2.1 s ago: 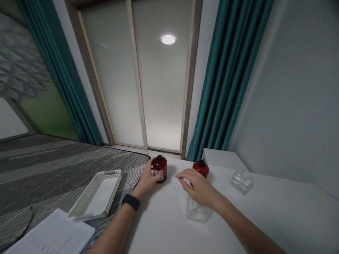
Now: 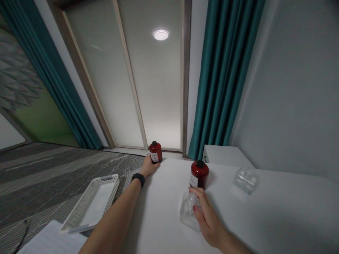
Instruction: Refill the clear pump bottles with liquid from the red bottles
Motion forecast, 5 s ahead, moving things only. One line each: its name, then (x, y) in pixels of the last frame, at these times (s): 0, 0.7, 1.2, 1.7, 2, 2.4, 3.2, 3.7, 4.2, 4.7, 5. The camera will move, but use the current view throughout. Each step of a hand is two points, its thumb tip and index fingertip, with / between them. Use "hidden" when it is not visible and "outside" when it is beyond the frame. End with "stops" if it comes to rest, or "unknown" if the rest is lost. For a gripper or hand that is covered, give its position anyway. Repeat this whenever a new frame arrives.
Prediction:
clear square pump bottle: (191, 210) (191, 210) (190, 211) (196, 211) (197, 212) (188, 196) (180, 179) stops
clear square pump bottle: (246, 181) (246, 181) (246, 181) (246, 181) (246, 181) (246, 181) (246, 181) (237, 184) (206, 208) (203, 212) (203, 211)
clear pump head with tube: (247, 174) (247, 174) (247, 174) (247, 174) (247, 174) (247, 174) (247, 174) (238, 176) (207, 201) (202, 204) (202, 203)
left hand: (158, 164)/(157, 158) (161, 163)/(157, 159) (163, 167)/(160, 159) (193, 214)/(195, 196) (194, 226)/(196, 197) (185, 204)/(186, 186) (173, 178)/(168, 163) (195, 206)/(200, 206) (200, 208)/(202, 194) (204, 206)/(207, 202) (205, 207)/(206, 204)
right hand: (195, 205)/(189, 191) (195, 205)/(189, 191) (196, 204)/(191, 190) (201, 209)/(195, 202) (205, 209)/(198, 203) (211, 207)/(202, 197) (252, 180)/(265, 169) (238, 190)/(241, 176) (212, 224)/(209, 194) (204, 227)/(206, 184) (204, 227)/(206, 184)

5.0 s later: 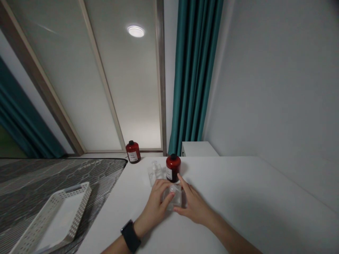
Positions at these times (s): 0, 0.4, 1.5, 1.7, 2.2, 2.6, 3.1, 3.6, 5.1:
left hand: (174, 192)/(176, 190) (173, 201)/(172, 186) (174, 208)/(172, 189) stops
right hand: (176, 210)/(177, 174) (178, 210)/(178, 175) (178, 195)/(180, 172) (180, 197)/(180, 173) (178, 198)/(178, 176) (179, 200)/(178, 175) (177, 198)/(178, 175) (177, 199)/(179, 174) (181, 199)/(176, 179)

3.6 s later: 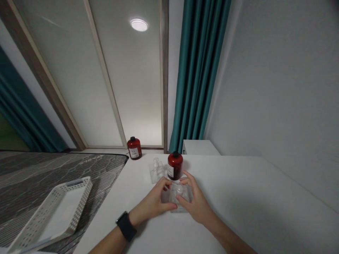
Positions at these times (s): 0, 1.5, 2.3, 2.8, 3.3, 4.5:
clear pump head with tube: (180, 190) (181, 189) (186, 183) (192, 178) stops
right hand: (178, 197)/(181, 172) (182, 197)/(178, 176) (187, 185)/(183, 175) (193, 179)/(190, 169) (194, 178)/(192, 166) (193, 177)/(191, 166)

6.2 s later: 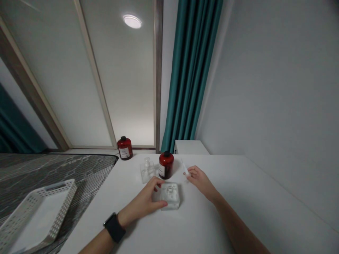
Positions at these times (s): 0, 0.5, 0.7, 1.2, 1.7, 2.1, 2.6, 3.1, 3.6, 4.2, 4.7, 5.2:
red bottle with white label: (166, 165) (166, 165) (166, 165) (166, 165) (165, 166) (175, 162) (184, 174) (186, 172) (185, 175) (184, 175) (182, 174) (181, 174)
clear pump head with tube: (186, 171) (193, 173) (193, 173) (190, 175) hidden hidden hidden hidden hidden hidden hidden hidden
black bottle cap: (166, 154) (166, 154) (166, 154) (166, 154) (166, 154) (175, 153) (185, 164) (186, 167) (179, 177) (179, 176) (180, 173) (181, 173)
left hand: (164, 203)/(166, 185) (164, 202)/(166, 185) (164, 203)/(166, 185) (163, 203)/(165, 186) (164, 204)/(164, 187) (165, 205)/(165, 187) (164, 203)/(165, 187) (159, 184)/(163, 178) (181, 183)/(180, 174) (179, 177)/(175, 172) (183, 186)/(182, 164) (184, 186)/(184, 166)
right hand: (186, 175)/(187, 174) (192, 175)/(192, 173) (193, 175)/(191, 169) (188, 174)/(184, 169) (167, 166)/(173, 150) (171, 164)/(178, 149) (182, 176)/(188, 159) (182, 178)/(190, 160) (178, 181)/(190, 164) (179, 181)/(186, 164) (178, 181)/(186, 162) (182, 184)/(184, 163)

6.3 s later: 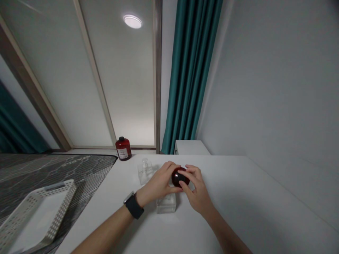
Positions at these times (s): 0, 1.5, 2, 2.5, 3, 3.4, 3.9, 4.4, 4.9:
black bottle cap: (181, 179) (181, 179) (182, 179) (182, 179) (182, 179) (194, 167) (201, 172) stops
right hand: (182, 180)/(178, 172) (185, 184)/(182, 169) (184, 183)/(182, 169) (183, 183)/(181, 169) (182, 182)/(181, 170) (195, 170)/(196, 162) (197, 171)/(196, 170) (198, 173)/(197, 173) (198, 174)/(199, 173)

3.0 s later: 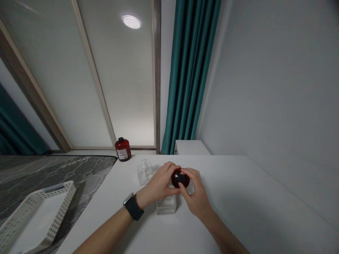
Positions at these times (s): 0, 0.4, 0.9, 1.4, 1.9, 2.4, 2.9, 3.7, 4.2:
red bottle with white label: (180, 179) (180, 178) (179, 178) (179, 178) (179, 178) (176, 173) (148, 170) (147, 190) (157, 190)
clear square pump bottle: (166, 202) (166, 202) (166, 202) (166, 202) (166, 202) (166, 202) (166, 202) (168, 201) (176, 197)
black bottle cap: (182, 179) (194, 167) (201, 172) (201, 173) (199, 174) stops
left hand: (180, 188)/(183, 170) (182, 190)/(182, 169) (182, 188)/(182, 168) (182, 188)/(182, 169) (181, 188)/(182, 168) (178, 182)/(178, 162) (148, 173)/(149, 155) (148, 191)/(147, 172) (162, 205)/(159, 178)
right hand: (182, 182)/(181, 170) (195, 170)/(195, 162) (197, 171)/(196, 170) (198, 173)/(197, 173) (198, 174)/(199, 173) (195, 172)/(192, 166) (176, 190)/(172, 185) (172, 213)/(166, 188) (179, 209)/(176, 186)

